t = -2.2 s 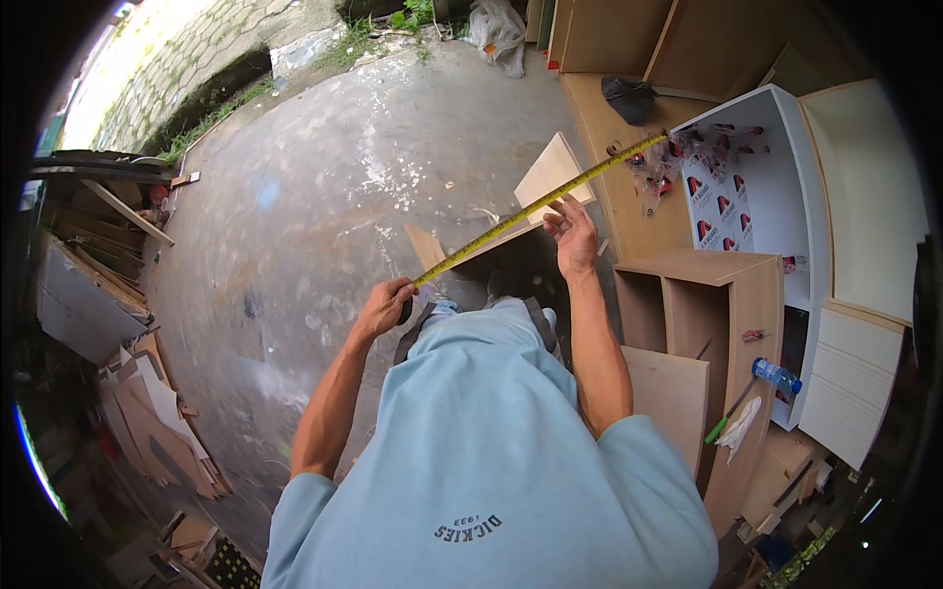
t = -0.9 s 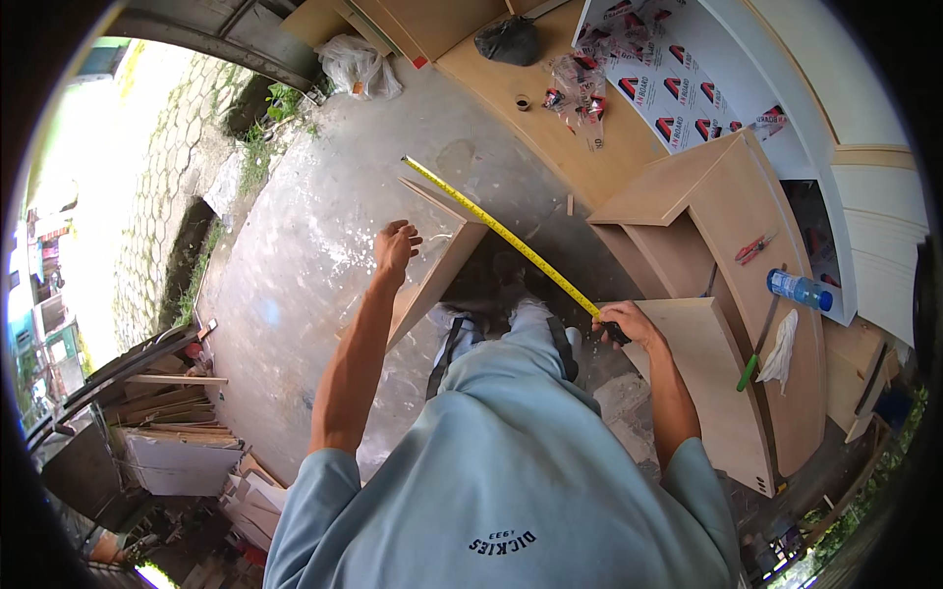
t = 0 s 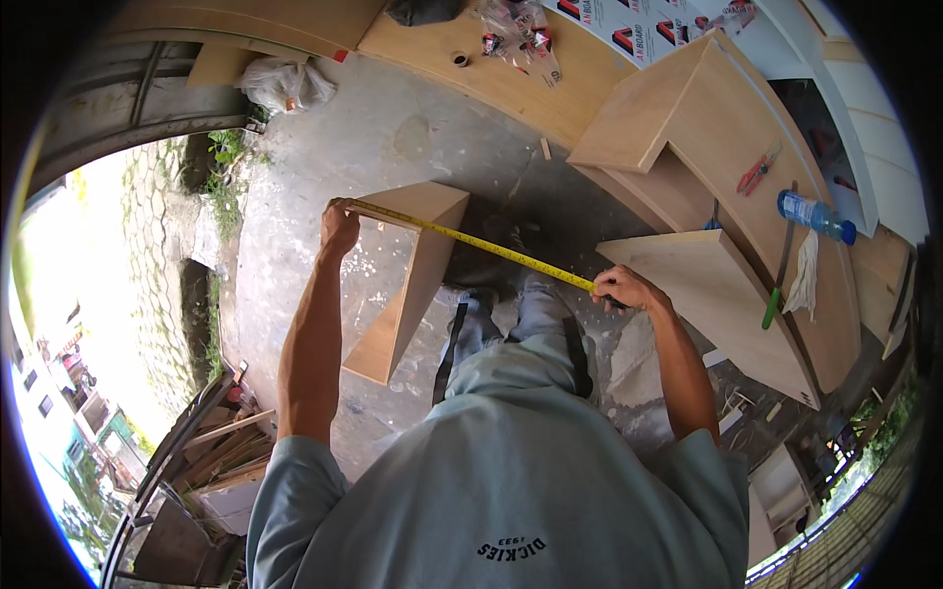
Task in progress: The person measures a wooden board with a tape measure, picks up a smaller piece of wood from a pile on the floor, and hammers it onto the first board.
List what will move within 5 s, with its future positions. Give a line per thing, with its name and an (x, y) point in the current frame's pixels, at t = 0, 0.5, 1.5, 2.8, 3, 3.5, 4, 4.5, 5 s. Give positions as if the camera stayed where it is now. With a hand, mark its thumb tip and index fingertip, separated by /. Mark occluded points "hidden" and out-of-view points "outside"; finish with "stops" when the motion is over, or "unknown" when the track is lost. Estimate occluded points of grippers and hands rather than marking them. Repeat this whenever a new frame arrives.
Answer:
tape measure with yellow blade: (613, 297) (611, 296) (612, 289) (552, 427) (553, 429) (552, 431) (549, 430) (551, 428) (556, 406)
left hand: (352, 211)/(352, 202) (355, 210)/(352, 201) (348, 203)/(343, 195) (351, 333)/(352, 330) (357, 330)/(358, 329) (359, 331)/(360, 330) (357, 328)/(357, 324) (353, 329)/(352, 326) (341, 350)/(343, 346)
right hand: (596, 291)/(596, 299) (597, 294)/(597, 299) (598, 284)/(596, 291) (557, 411)/(556, 411) (557, 412)/(560, 409) (556, 412)/(560, 400) (554, 412)/(557, 400) (555, 410)/(559, 398) (562, 384)/(562, 373)

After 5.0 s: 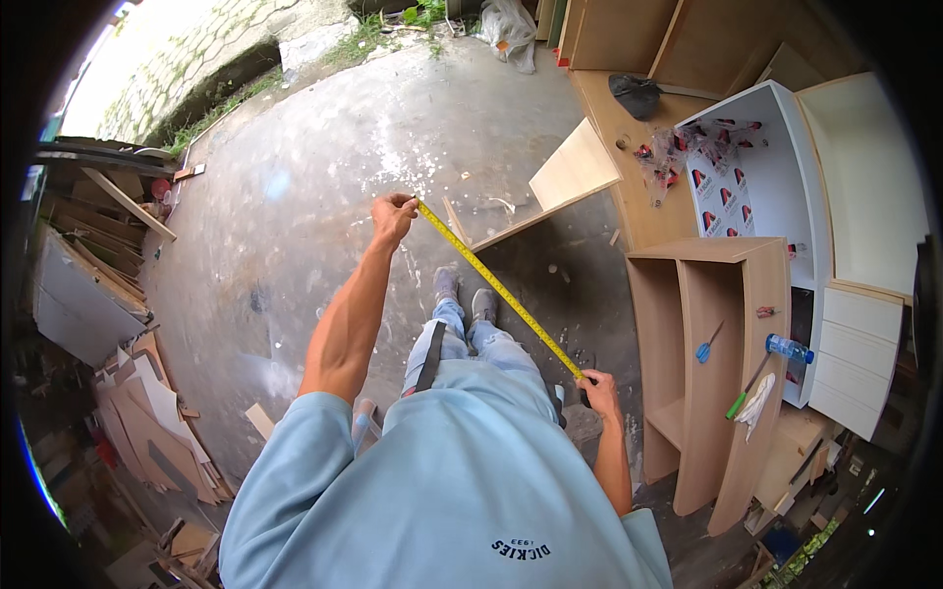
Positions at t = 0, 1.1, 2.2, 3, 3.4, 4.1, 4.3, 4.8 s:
tape measure with yellow blade: (586, 389) (545, 410) (557, 359) (423, 348) (506, 342) stops
left hand: (415, 199)/(412, 200) (438, 199)/(437, 200) (340, 221)/(341, 220) (302, 343)/(303, 338) (333, 288)/(338, 283) (337, 313)/(337, 315) (338, 292)/(338, 293) (337, 280)/(337, 280)
right hand: (579, 382)/(579, 375) (539, 407)/(539, 402) (550, 353)/(550, 345) (427, 344)/(430, 341) (497, 325)/(493, 331) (512, 321)/(505, 330) stops

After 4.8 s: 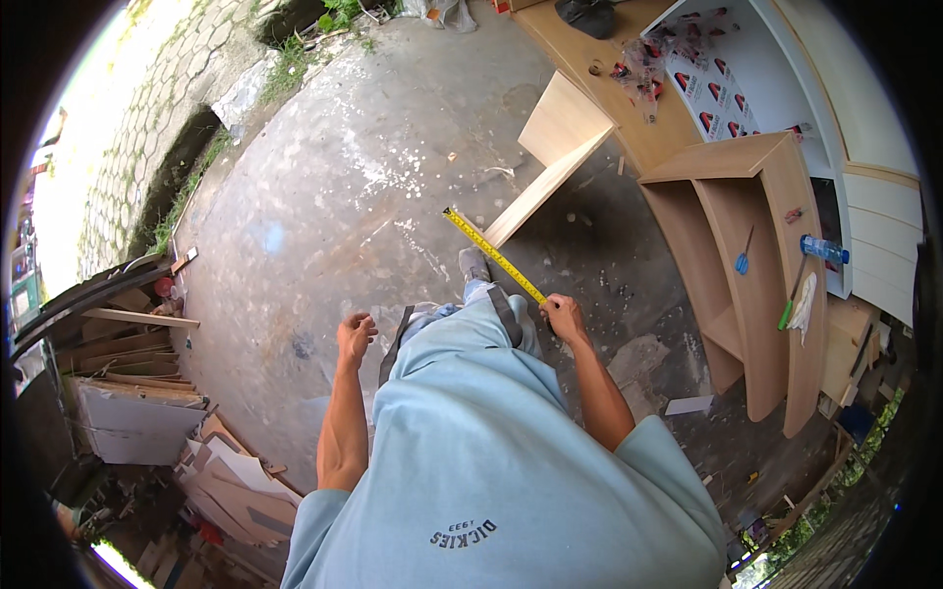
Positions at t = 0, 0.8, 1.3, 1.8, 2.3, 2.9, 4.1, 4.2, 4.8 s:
tape measure with yellow blade: (551, 314) (551, 312) (551, 311) (553, 311) (553, 304) (453, 254) (241, 457) (243, 465) (279, 522)
left hand: (369, 317)/(369, 316) (372, 332)/(373, 331) (373, 335)/(374, 333) (373, 337)/(375, 334) (369, 339)/(371, 336) (386, 386)/(388, 385) (348, 455)/(351, 451) (350, 455)/(354, 452) (352, 566)/(352, 563)
right hand: (546, 300)/(542, 307) (547, 300)/(544, 306) (547, 300)/(543, 306) (546, 301)/(543, 307) (544, 290)/(541, 297) (429, 254)/(440, 251) (243, 459)/(243, 454) (247, 467)/(247, 462) (281, 487)/(279, 478)

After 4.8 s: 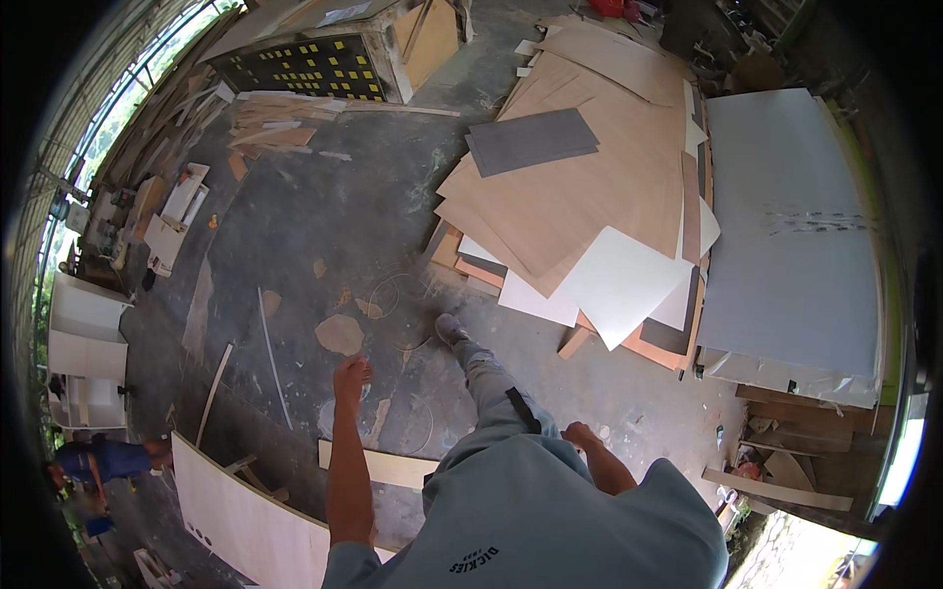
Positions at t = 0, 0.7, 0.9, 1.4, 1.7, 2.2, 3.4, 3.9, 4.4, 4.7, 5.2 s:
tape measure with yellow blade: (549, 350) (439, 186) (448, 221) (474, 144) (488, 106) (507, 59) outside (501, 13) (490, 7) (496, 10) (499, 13)
left hand: (361, 364)/(366, 362) (330, 368)/(332, 370) (303, 297)/(304, 298) (323, 77)/(324, 81) (394, 38)/(397, 41) outside/(445, 4) outside outside outside outside outside
right hand: (560, 437)/(567, 435) (430, 187)/(435, 191) (436, 215)/(449, 222) (425, 195)/(428, 210) (452, 140)/(454, 153) (508, 54)/(510, 62) outside/(563, 1) (506, 11)/(500, 14) (495, 6)/(489, 9) (501, 8)/(495, 12) (504, 11)/(499, 16)

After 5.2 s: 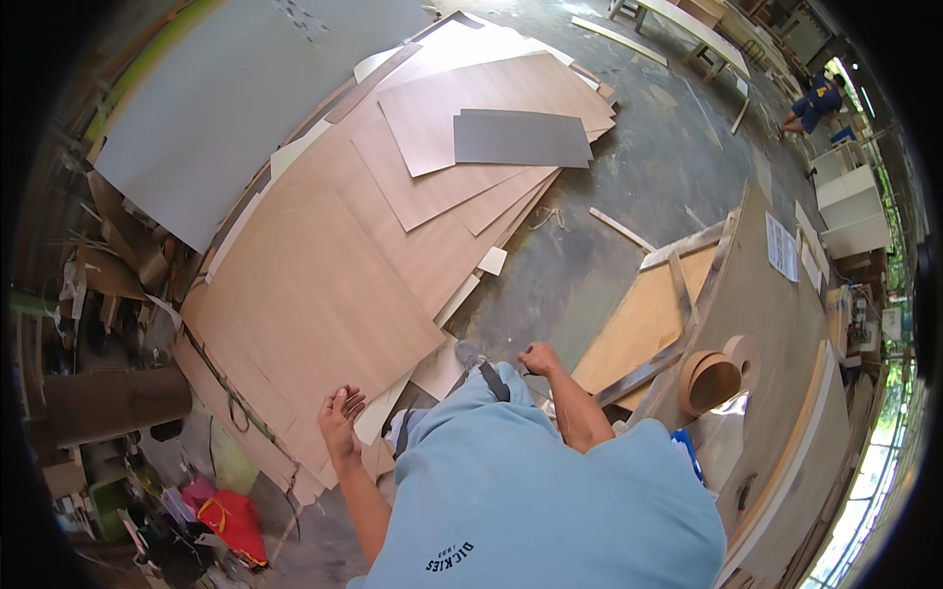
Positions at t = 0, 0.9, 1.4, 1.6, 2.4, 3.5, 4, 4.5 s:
tape measure with yellow blade: (529, 356) hidden hidden (564, 482) (557, 497) (540, 487) (440, 501) hidden
left hand: (340, 392)/(346, 388) (383, 432)/(387, 427) (401, 451)/(402, 444) (386, 469)/(387, 465) (386, 527)/(387, 526) (401, 555)/(404, 553) (382, 541)/(383, 526) (378, 576)/(376, 558)
right hand: (519, 358)/(526, 357) (513, 488)/(517, 485) (538, 481)/(541, 479) (542, 477)/(546, 474) (541, 491)/(547, 489) (525, 477)/(530, 479) (428, 505)/(432, 497) (378, 541)/(381, 530)

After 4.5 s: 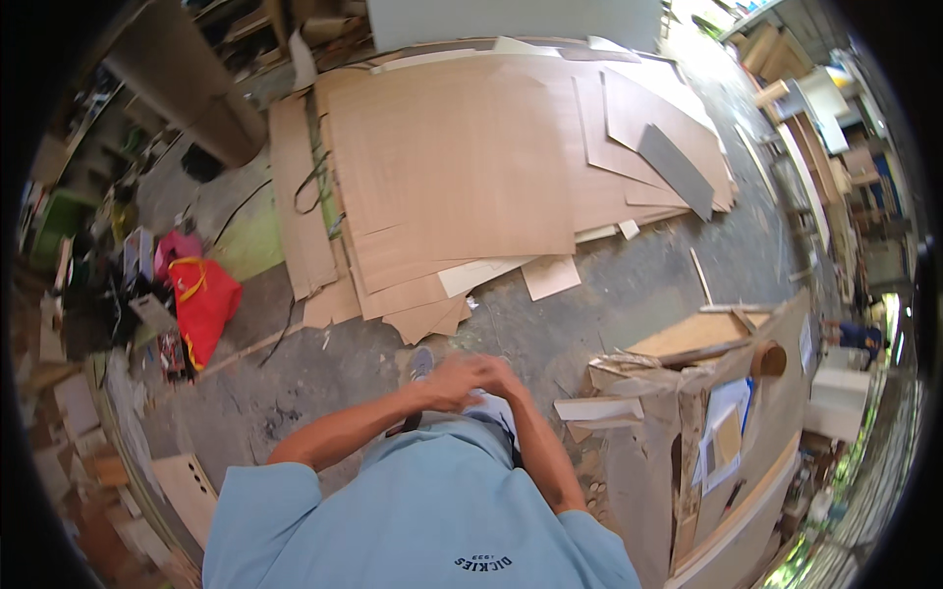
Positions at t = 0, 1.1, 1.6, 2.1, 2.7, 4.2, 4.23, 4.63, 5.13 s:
tape measure with yellow blade: hidden (555, 334) (550, 342) (545, 359) (548, 354) (645, 345) (646, 343) (666, 331) (669, 330)
large wood-grain laminate sheet: (457, 162) (457, 162) (457, 162) (457, 162) (480, 183) (525, 75) (527, 74) (560, 52) (607, 61)
left hand: (479, 404)/(491, 379) (449, 293)/(447, 298) (498, 272)/(495, 278) (474, 275)/(472, 283) (466, 258)/(457, 280) (560, 28)/(557, 22) (563, 20)/(559, 15) outside (681, 6)/(680, 10)
right hand: (466, 373)/(471, 365) (547, 335)/(559, 328) (544, 346)/(552, 332) (539, 365)/(544, 345) (542, 360)/(547, 342) (637, 338)/(650, 339) (639, 338)/(651, 339) (661, 322)/(667, 327) (666, 319)/(668, 326)

